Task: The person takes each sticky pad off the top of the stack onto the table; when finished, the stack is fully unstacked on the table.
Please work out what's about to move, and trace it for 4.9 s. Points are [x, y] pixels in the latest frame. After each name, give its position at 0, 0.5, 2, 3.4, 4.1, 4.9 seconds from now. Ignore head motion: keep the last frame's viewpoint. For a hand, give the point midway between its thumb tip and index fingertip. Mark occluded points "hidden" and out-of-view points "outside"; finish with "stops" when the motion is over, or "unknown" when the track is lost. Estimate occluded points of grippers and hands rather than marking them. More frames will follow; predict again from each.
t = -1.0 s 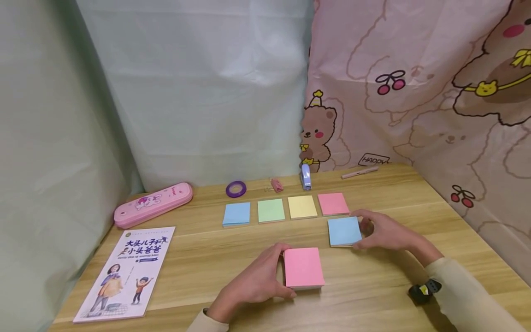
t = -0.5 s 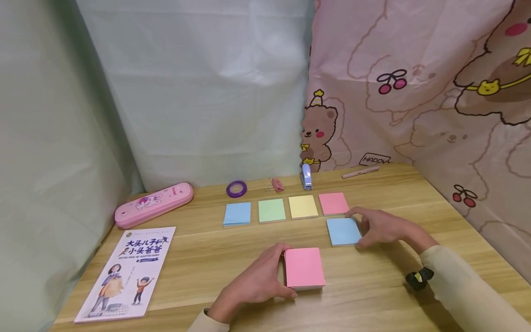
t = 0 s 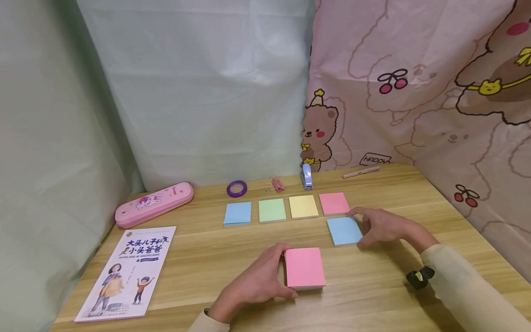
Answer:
pink sticky note pad: [304, 267] [304, 267] [306, 266] [311, 232] stops
right hand: [344, 233] [345, 233] [304, 270] [309, 233] stops

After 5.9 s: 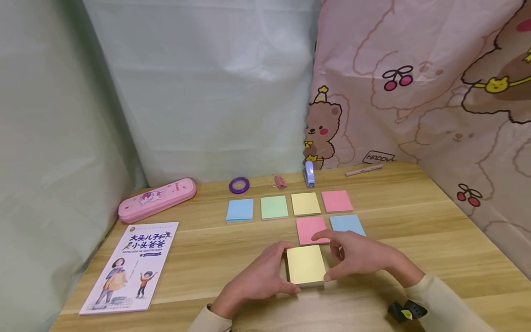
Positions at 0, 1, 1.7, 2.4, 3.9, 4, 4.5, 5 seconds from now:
yellow sticky note pad: [306, 264] [306, 264] [304, 263] [282, 240] [279, 234] stops
left hand: [290, 269] [291, 269] [287, 267] [265, 245] [262, 237] [262, 237] [262, 245] [283, 268]
right hand: [310, 259] [307, 269] stops

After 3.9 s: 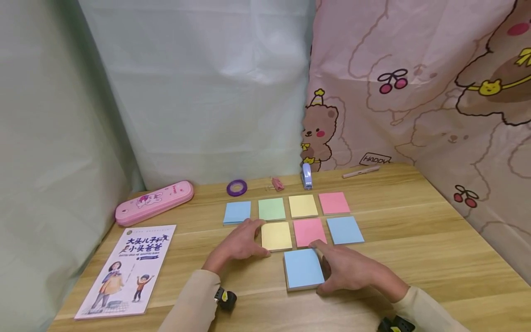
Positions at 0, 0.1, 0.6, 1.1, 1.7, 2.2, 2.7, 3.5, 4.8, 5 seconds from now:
blue sticky note pad: [304, 268] [304, 268] [304, 268] [304, 268] [304, 268] [304, 268] [304, 268] [304, 268] [297, 267] [290, 263]
left hand: [259, 240] [259, 239] [259, 247] [280, 270] [286, 274] [285, 274] [285, 274] [284, 274] [279, 276] [272, 271]

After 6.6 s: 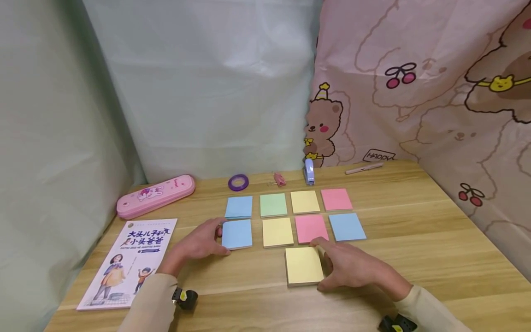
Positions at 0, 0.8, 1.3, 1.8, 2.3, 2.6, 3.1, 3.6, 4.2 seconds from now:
yellow sticky note pad: [304, 265] [304, 265] [304, 265] [304, 265] [304, 265] [304, 265] [302, 265] [300, 266] [271, 269]
left hand: [220, 240] [220, 239] [219, 238] [238, 245] [287, 273] [285, 273] [286, 272] [283, 272] [260, 275]

